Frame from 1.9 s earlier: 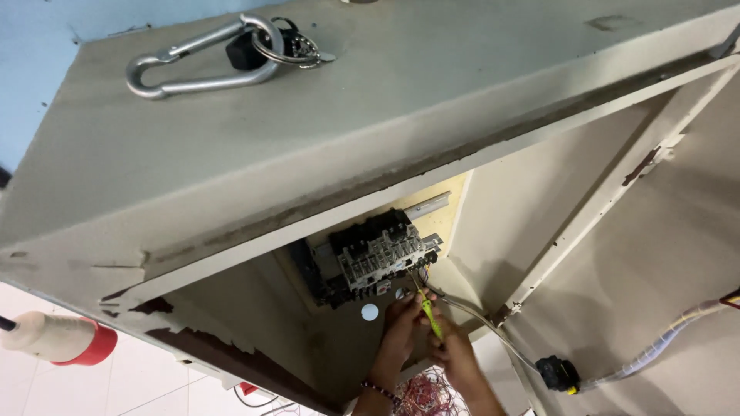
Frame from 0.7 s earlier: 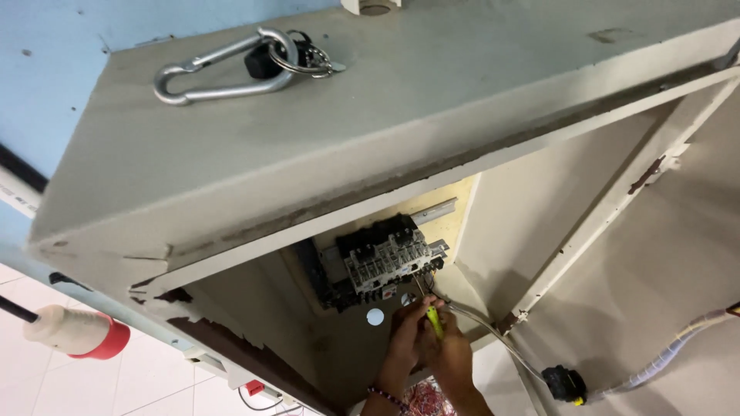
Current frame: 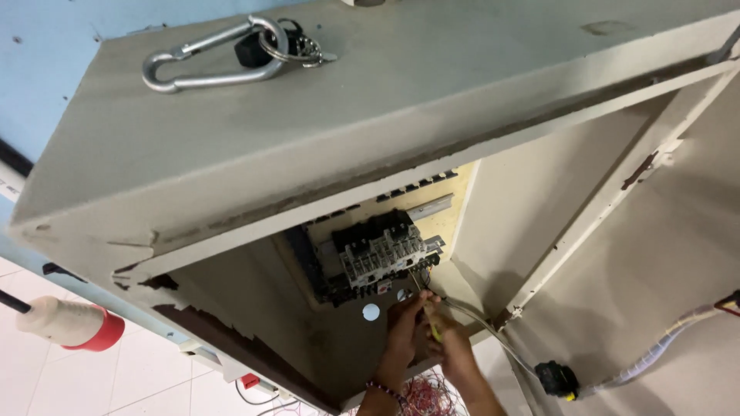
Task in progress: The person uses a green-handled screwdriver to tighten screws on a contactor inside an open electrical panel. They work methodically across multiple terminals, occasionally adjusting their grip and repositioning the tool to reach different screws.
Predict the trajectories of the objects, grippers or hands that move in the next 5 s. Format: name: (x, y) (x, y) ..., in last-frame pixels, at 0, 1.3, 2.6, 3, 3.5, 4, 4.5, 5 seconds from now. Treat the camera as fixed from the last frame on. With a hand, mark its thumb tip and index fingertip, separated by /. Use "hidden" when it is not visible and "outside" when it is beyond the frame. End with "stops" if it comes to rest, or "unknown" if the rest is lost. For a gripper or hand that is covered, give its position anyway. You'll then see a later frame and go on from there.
left hand: (426, 294)/(433, 293) (433, 295)/(441, 300) (430, 295)/(438, 297) (430, 294)/(440, 293) (438, 294)/(443, 296) (433, 293)/(443, 296) (434, 295)/(444, 294) (439, 292)/(451, 294)
right hand: (434, 306)/(427, 311) (433, 322)/(429, 321) (432, 323)/(430, 317) (444, 306)/(439, 323) (439, 312)/(438, 314) (434, 315)/(433, 317) (444, 301)/(433, 313) (445, 307)/(437, 312)

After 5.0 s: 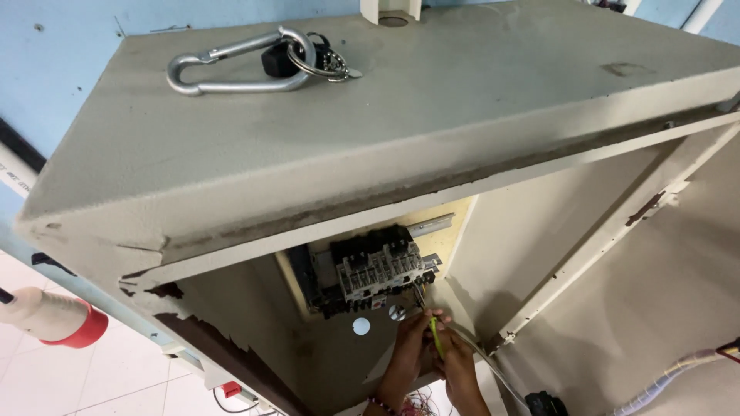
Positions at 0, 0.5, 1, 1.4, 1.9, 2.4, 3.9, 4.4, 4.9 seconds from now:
right hand: (436, 324)/(428, 328) (433, 328)/(424, 326) (431, 331)/(425, 345) (437, 321)/(437, 322) (436, 323)/(433, 327) (436, 325)/(430, 328) (444, 331)/(442, 329) (444, 322)/(438, 323) (439, 329)/(437, 334)

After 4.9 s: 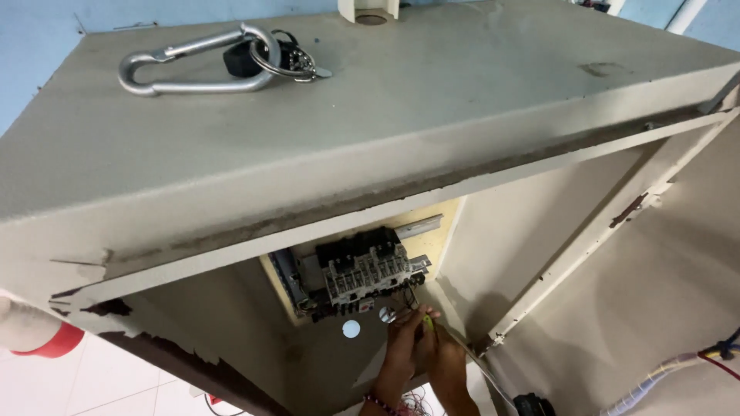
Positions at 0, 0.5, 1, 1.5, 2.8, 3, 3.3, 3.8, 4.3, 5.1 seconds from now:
right hand: (428, 331)/(426, 336) (432, 330)/(427, 324) (437, 326)/(431, 330) (426, 350)/(421, 327) (435, 321)/(431, 321) (438, 350)/(421, 335) (435, 328)/(432, 331) (440, 320)/(438, 322) (433, 319)/(432, 320) (434, 324)/(430, 332)

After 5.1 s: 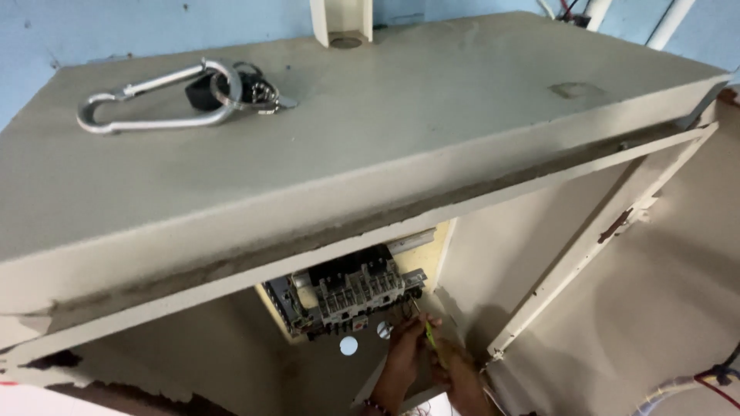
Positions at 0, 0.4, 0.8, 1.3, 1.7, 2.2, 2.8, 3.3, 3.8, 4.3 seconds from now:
green-handled screwdriver: (430, 334) (434, 335) (435, 338) (438, 340) (433, 339) (437, 334) (433, 336) (427, 330) (426, 331) (401, 374)
left hand: (425, 317)/(433, 319) (428, 318)/(436, 322) (430, 320)/(442, 324) (434, 318)/(442, 323) (431, 318)/(439, 320) (434, 315)/(441, 322) (430, 316)/(438, 321) (422, 327)/(425, 345) (383, 369)/(388, 375) (390, 391)/(392, 368)
right hand: (436, 340)/(432, 347) (438, 332)/(435, 343) (439, 339)/(438, 355) (445, 348)/(442, 343) (446, 347)/(433, 346) (441, 346)/(441, 344) (429, 337)/(426, 352) (437, 340)/(429, 353) (440, 339)/(432, 355) (398, 396)/(405, 401)

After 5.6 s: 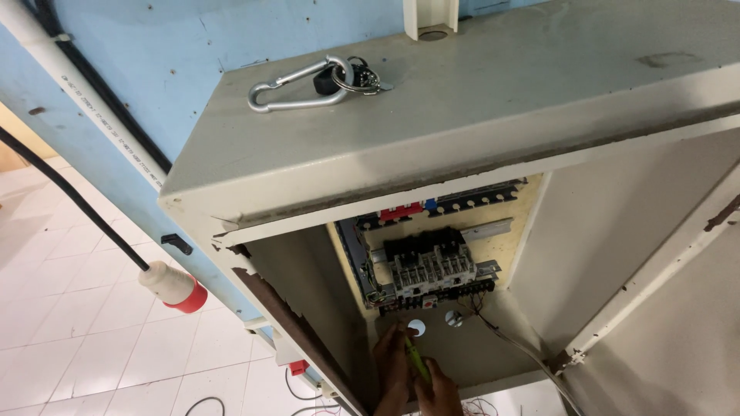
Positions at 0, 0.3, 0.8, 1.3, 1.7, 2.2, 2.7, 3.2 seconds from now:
green-handled screwdriver: (413, 352) (413, 352) (409, 353) (410, 356) (411, 357) (411, 358) (414, 361) (415, 367)
left hand: (401, 334)/(415, 331) (402, 328)/(415, 330) (400, 336)/(412, 330) (401, 336)/(412, 334) (404, 338)/(414, 349) (405, 338)/(415, 345) (407, 342)/(417, 345) (406, 339)/(412, 359)
right hand: (416, 370)/(414, 364) (416, 371)/(415, 362) (414, 353)/(413, 367) (417, 362)/(414, 388) (416, 361)/(412, 382) (418, 364)/(413, 384) (424, 365)/(413, 368) (418, 375)/(413, 368)

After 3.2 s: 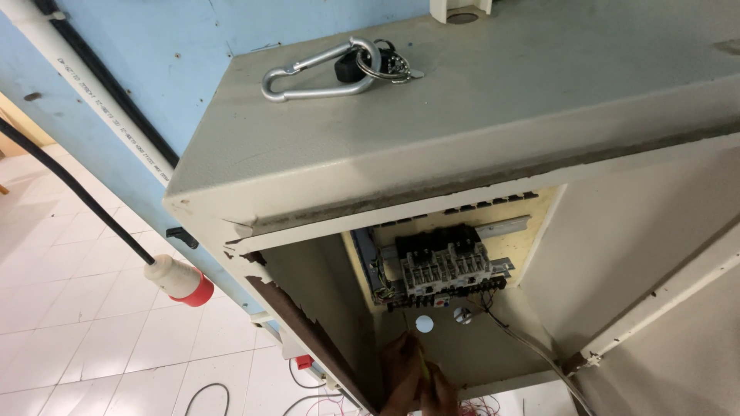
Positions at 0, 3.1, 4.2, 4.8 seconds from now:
green-handled screwdriver: (421, 363) (422, 364) (429, 345) (431, 346)
right hand: (424, 371)/(419, 363) (423, 382)/(420, 369) (434, 349)/(431, 368) (433, 351)/(434, 374)

